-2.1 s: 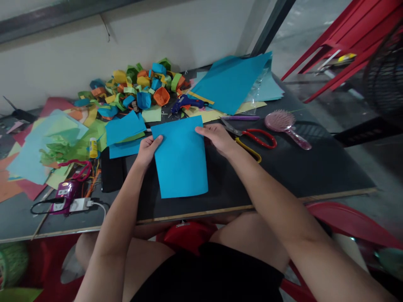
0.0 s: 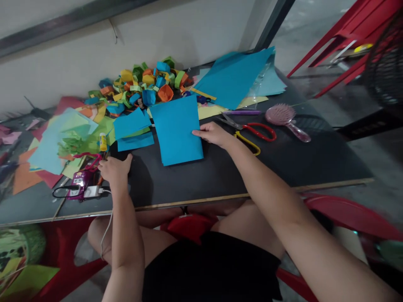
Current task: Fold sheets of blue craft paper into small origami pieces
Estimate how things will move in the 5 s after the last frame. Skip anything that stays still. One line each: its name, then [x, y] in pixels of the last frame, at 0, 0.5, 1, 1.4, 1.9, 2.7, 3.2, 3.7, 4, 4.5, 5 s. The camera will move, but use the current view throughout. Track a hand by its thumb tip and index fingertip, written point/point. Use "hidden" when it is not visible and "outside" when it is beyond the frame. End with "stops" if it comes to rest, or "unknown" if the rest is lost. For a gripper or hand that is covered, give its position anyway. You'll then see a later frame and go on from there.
large folded blue paper sheet: [178, 131] [180, 128] [179, 129] [182, 123] [188, 109] [189, 106] [188, 108] [183, 104] [180, 100] [171, 94] [174, 100]
left hand: [132, 156]/[112, 160] [131, 154]/[109, 158] [130, 154]/[110, 158] [140, 138]/[123, 127] [170, 130]/[163, 120] [166, 124]/[161, 136] [173, 132]/[168, 138] [170, 129]/[168, 133] [166, 127]/[163, 132] [162, 126]/[157, 134] [162, 127]/[157, 136]
right hand: [191, 133]/[205, 136] [191, 131]/[206, 134] [191, 132]/[203, 136] [193, 127]/[208, 131] [202, 117]/[214, 124] [203, 112]/[197, 105] [201, 114]/[198, 114] [197, 123]/[195, 125] [192, 129]/[196, 132] [194, 129]/[202, 137] [195, 124]/[207, 132]

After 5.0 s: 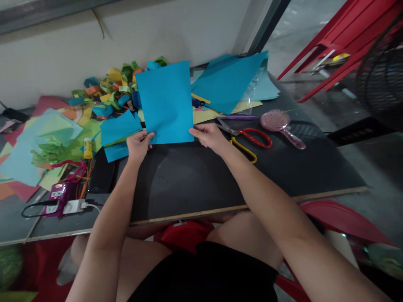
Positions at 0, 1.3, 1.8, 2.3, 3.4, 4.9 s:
large folded blue paper sheet: [166, 104] [175, 108] [177, 113] [179, 115] [186, 119] [183, 153]
left hand: [154, 133]/[148, 142] [156, 136]/[151, 146] [158, 139]/[150, 151] [159, 140]/[150, 151] [165, 143]/[153, 154] [165, 141]/[154, 154]
right hand: [189, 130]/[201, 139] [193, 125]/[206, 136] [195, 122]/[207, 133] [198, 120]/[206, 132] [209, 111]/[212, 119] [202, 117]/[207, 131]

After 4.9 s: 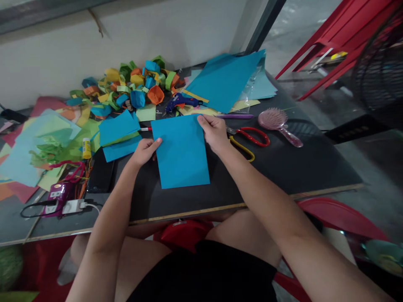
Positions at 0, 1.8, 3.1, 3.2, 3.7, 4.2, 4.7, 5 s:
large folded blue paper sheet: [181, 152] [153, 125] [194, 159] [193, 159] [186, 166] [181, 169] stops
small blue paper strip: [121, 149] [121, 149] [121, 149] [121, 149] [121, 149] [121, 149] [134, 143] [143, 166]
left hand: [163, 140]/[152, 154] [132, 126]/[128, 142] [159, 139]/[158, 137] [159, 140]/[158, 138] [160, 142]/[162, 143] [149, 139]/[150, 139] [142, 145]/[139, 133] [157, 150]/[152, 131]
right hand: [199, 116]/[205, 130] [184, 145]/[188, 144] [191, 141]/[196, 140] [190, 139]/[204, 143] [189, 134]/[192, 134] [188, 138]/[192, 140] [185, 142]/[187, 139] [186, 143]/[186, 139]

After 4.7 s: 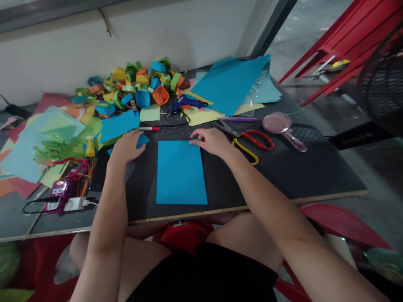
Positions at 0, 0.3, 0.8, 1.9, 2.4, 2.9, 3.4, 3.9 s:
large folded blue paper sheet: [181, 171] [181, 171] [186, 176] stops
small blue paper strip: [140, 142] [148, 164] [141, 170] [186, 151] [180, 148] stops
left hand: [145, 145]/[143, 132] [160, 150]/[156, 130] [149, 162]/[148, 148] [167, 157]/[168, 146] [166, 156]/[166, 150] [164, 158]/[164, 153] stops

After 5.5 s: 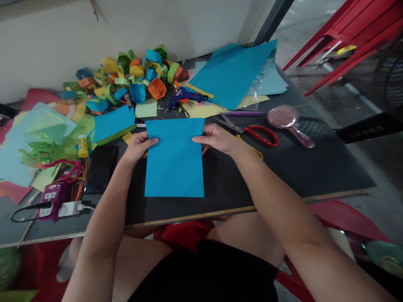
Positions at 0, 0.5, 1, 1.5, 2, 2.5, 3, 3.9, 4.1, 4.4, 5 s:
large folded blue paper sheet: [175, 158] [176, 165] [171, 162] [172, 164] [172, 167] [171, 162] [169, 159] [171, 158] [171, 157] [172, 158] [175, 154]
left hand: [160, 140]/[161, 138] [151, 135]/[160, 138] [163, 142]/[159, 132] [180, 160]/[178, 129] [178, 158]/[184, 138] [174, 152]/[180, 148] [173, 147]/[179, 142] [170, 150]/[176, 146] stops
right hand: [191, 142]/[189, 142] [194, 138]/[188, 137] [189, 134]/[185, 133] [182, 143]/[184, 145] [184, 142]/[185, 145] [186, 140]/[185, 144] [185, 145]/[186, 144] [183, 143]/[187, 146] [183, 148]/[187, 147] [183, 149]/[188, 146] [192, 132]/[192, 129]

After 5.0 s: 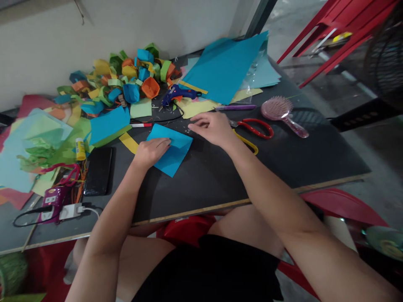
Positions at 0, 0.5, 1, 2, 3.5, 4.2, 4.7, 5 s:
large folded blue paper sheet: [171, 153] [170, 155] [168, 157] [173, 152] [170, 156] [169, 152] [168, 152] [171, 143]
left hand: [167, 148]/[171, 143] [172, 148]/[173, 146] [173, 144]/[171, 146] [172, 144]/[172, 144] [170, 143]/[169, 133] [173, 147]/[157, 129] [166, 148]/[165, 129] [146, 145]/[154, 127]
right hand: [186, 129]/[187, 127] [190, 149]/[178, 142] [181, 154]/[177, 145] [186, 147]/[179, 133] [173, 150]/[166, 136] [175, 140]/[168, 139] [176, 143]/[174, 142] [186, 132]/[179, 120]

